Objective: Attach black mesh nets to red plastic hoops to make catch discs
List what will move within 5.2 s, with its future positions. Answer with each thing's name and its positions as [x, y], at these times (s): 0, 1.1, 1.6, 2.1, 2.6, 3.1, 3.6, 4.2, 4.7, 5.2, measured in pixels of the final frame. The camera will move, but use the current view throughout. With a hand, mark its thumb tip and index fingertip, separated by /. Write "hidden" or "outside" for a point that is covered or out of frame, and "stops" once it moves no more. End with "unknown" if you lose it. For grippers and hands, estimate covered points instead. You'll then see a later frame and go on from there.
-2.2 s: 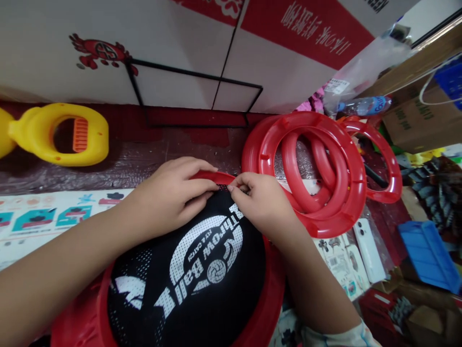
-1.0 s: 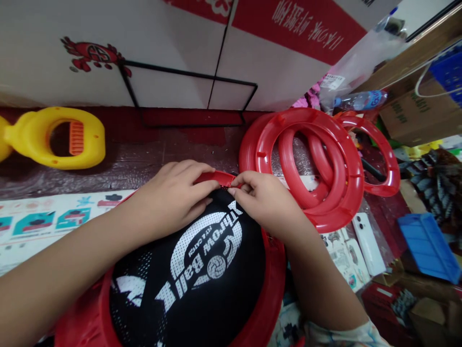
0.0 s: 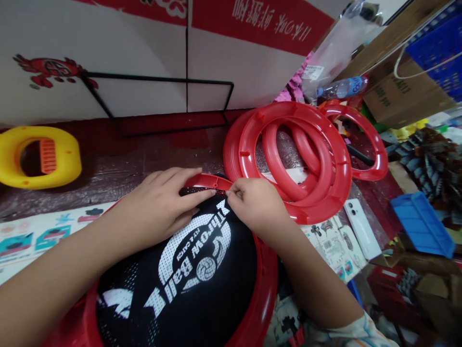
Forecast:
red plastic hoop: [170, 282] [211, 326] [208, 322] [194, 332] [179, 333] [181, 327] [183, 323] [182, 325] [184, 320] [189, 324]
black mesh net with white logo: [179, 273] [210, 314] [206, 312] [194, 324] [180, 324] [182, 318] [185, 313] [185, 313] [187, 309] [193, 310]
left hand: [191, 204]/[211, 191] [132, 295]/[122, 258] [168, 223]/[168, 210] [146, 240]/[137, 242] [145, 235]/[139, 243] [147, 228]/[142, 236] [153, 223]/[165, 211] [155, 232]/[170, 220] [157, 230]/[173, 218] [153, 221]/[154, 200]
right hand: [233, 192]/[230, 198] [256, 236]/[251, 228] [190, 257]/[186, 247] [163, 245]/[146, 235] [170, 241]/[146, 243] [172, 237]/[155, 227] [181, 223]/[169, 218] [182, 211]/[178, 210] [186, 207]/[183, 210] [188, 208]/[191, 210]

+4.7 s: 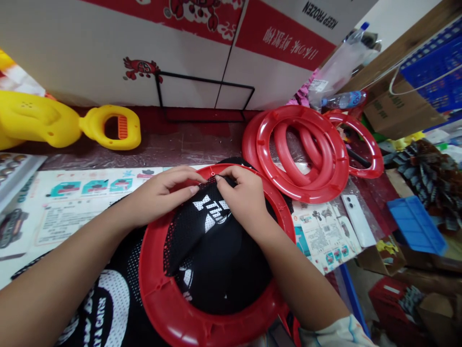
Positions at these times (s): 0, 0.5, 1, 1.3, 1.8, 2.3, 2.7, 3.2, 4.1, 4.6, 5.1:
red plastic hoop: [217, 254] [220, 259] [225, 259] [225, 253] [215, 247] [216, 247] [214, 246] [213, 248] [214, 247] [208, 236] [194, 239]
black mesh net with white logo: [219, 248] [223, 250] [224, 251] [225, 249] [215, 244] [216, 244] [216, 241] [214, 243] [216, 244] [212, 232] [197, 237]
left hand: [200, 187]/[208, 184] [200, 178]/[197, 167] [194, 177]/[193, 183] [186, 184]/[180, 186] [184, 190]/[182, 197] [183, 193]/[179, 196] [187, 188]/[193, 181] [185, 190]/[200, 187] [186, 190]/[197, 187] [171, 181]/[173, 166] [158, 160]/[163, 154]
right hand: [219, 176]/[216, 178] [221, 176]/[222, 178] [188, 199]/[193, 195] [204, 195]/[204, 196] [199, 181]/[200, 188] [199, 184]/[201, 190] [208, 183]/[208, 184] [207, 174]/[207, 180] [208, 176]/[208, 181] [214, 194]/[226, 195] [196, 169]/[197, 180]

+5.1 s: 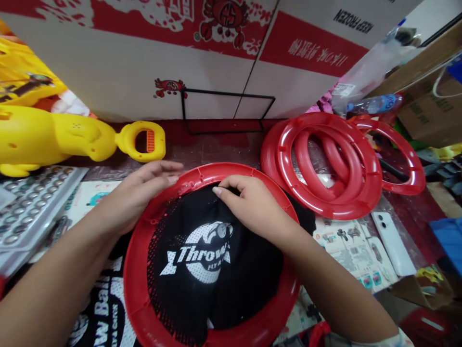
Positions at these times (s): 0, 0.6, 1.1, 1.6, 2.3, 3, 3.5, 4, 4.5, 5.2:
red plastic hoop: [212, 260] [209, 261] [211, 260] [212, 259] [210, 258] [212, 259] [209, 256] [210, 256] [209, 257] [221, 249]
black mesh net with white logo: [215, 257] [212, 254] [212, 253] [214, 252] [213, 252] [215, 254] [215, 250] [216, 251] [216, 251] [221, 243]
left hand: [180, 177]/[184, 170] [193, 183]/[188, 190] [191, 183]/[186, 188] [192, 184]/[187, 189] [195, 186]/[193, 184] [194, 189]/[207, 182] [195, 189]/[194, 184] [195, 190]/[194, 184] [194, 188]/[194, 185] [190, 186]/[179, 179]
right hand: [216, 187]/[216, 198] [209, 185]/[196, 184] [210, 187]/[198, 185] [214, 187]/[206, 184] [219, 174]/[222, 182] [220, 176]/[222, 183] [230, 175]/[224, 168] [232, 173]/[225, 167] [231, 173]/[225, 166] [247, 201]/[258, 204]

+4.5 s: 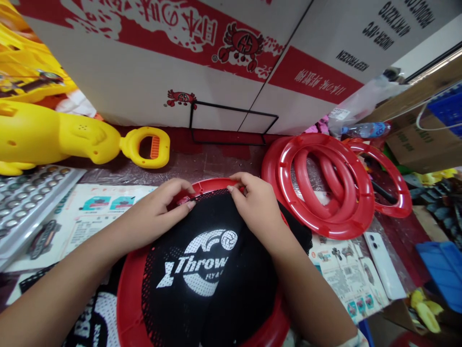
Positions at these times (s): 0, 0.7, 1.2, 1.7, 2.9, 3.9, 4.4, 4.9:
red plastic hoop: [204, 274] [217, 265] [240, 311] [250, 313] [245, 330] [244, 333] outside outside
black mesh net with white logo: [212, 267] [217, 259] [240, 307] [247, 311] [246, 326] [246, 333] outside outside
left hand: [194, 199]/[193, 195] [191, 198]/[179, 188] [188, 283]/[174, 250] [219, 236]/[214, 236] [216, 246]/[204, 254] [211, 252]/[210, 240] [208, 240]/[210, 243] [210, 270]/[198, 268]
right hand: [232, 186]/[227, 179] [247, 216]/[256, 219] [228, 250]/[233, 231] [231, 273]/[229, 256] [246, 267]/[244, 268] [258, 264]/[246, 264] [246, 297]/[245, 254] [242, 255]/[230, 257]

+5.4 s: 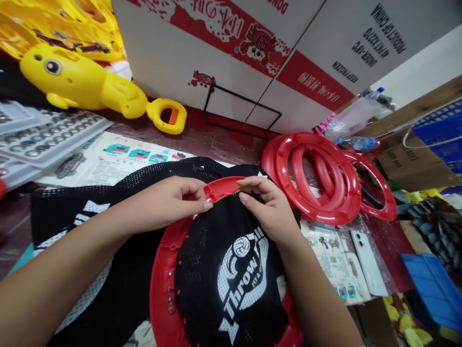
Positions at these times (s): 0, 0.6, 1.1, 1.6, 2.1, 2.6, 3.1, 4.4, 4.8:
black mesh net with white logo: [230, 270] [230, 271] [232, 272] [233, 272] [233, 272] [232, 278] [229, 282] [225, 279] [225, 278]
left hand: [215, 202]/[199, 211] [210, 197]/[197, 206] [214, 194]/[202, 203] [214, 195]/[200, 203] [217, 193]/[212, 193] [220, 198]/[218, 198] [218, 201]/[208, 211] [210, 196]/[203, 206] [210, 198]/[204, 206]
right hand: [240, 194]/[235, 184] [236, 204]/[215, 202] [239, 202]/[218, 197] [236, 203]/[219, 195] [241, 199]/[231, 192] [239, 197]/[228, 190] [234, 197]/[224, 198] [221, 197]/[224, 206] [223, 199]/[227, 206]

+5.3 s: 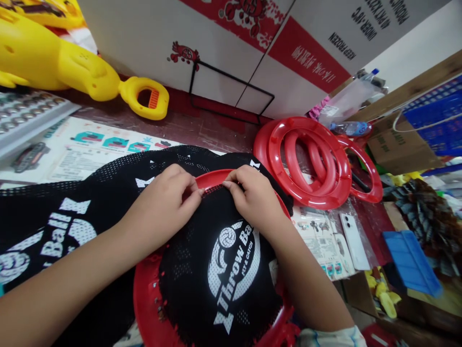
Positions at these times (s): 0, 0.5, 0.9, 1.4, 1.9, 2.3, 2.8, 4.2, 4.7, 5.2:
red plastic hoop: [214, 265] [215, 267] [217, 273] [236, 274] [234, 269] [232, 269] [231, 271] [228, 278] [233, 276] [231, 273]
black mesh net with white logo: [219, 263] [220, 265] [221, 272] [241, 276] [238, 269] [236, 269] [235, 270] [235, 279] [238, 277] [237, 273]
left hand: [201, 187]/[194, 197] [200, 190]/[205, 186] [195, 203]/[208, 193] [213, 203]/[205, 204] [215, 200]/[206, 208] [208, 194]/[201, 204] [208, 192]/[200, 201] [203, 215]/[212, 210] [236, 197]/[227, 200] [233, 189]/[223, 195]
right hand: [227, 180]/[226, 188] [225, 178]/[226, 185] [232, 201]/[238, 205] [224, 205]/[217, 208] [222, 194]/[221, 200] [220, 190]/[221, 198] [221, 189]/[223, 197] [230, 208]/[239, 214] [236, 193]/[239, 200] [237, 188]/[243, 199]

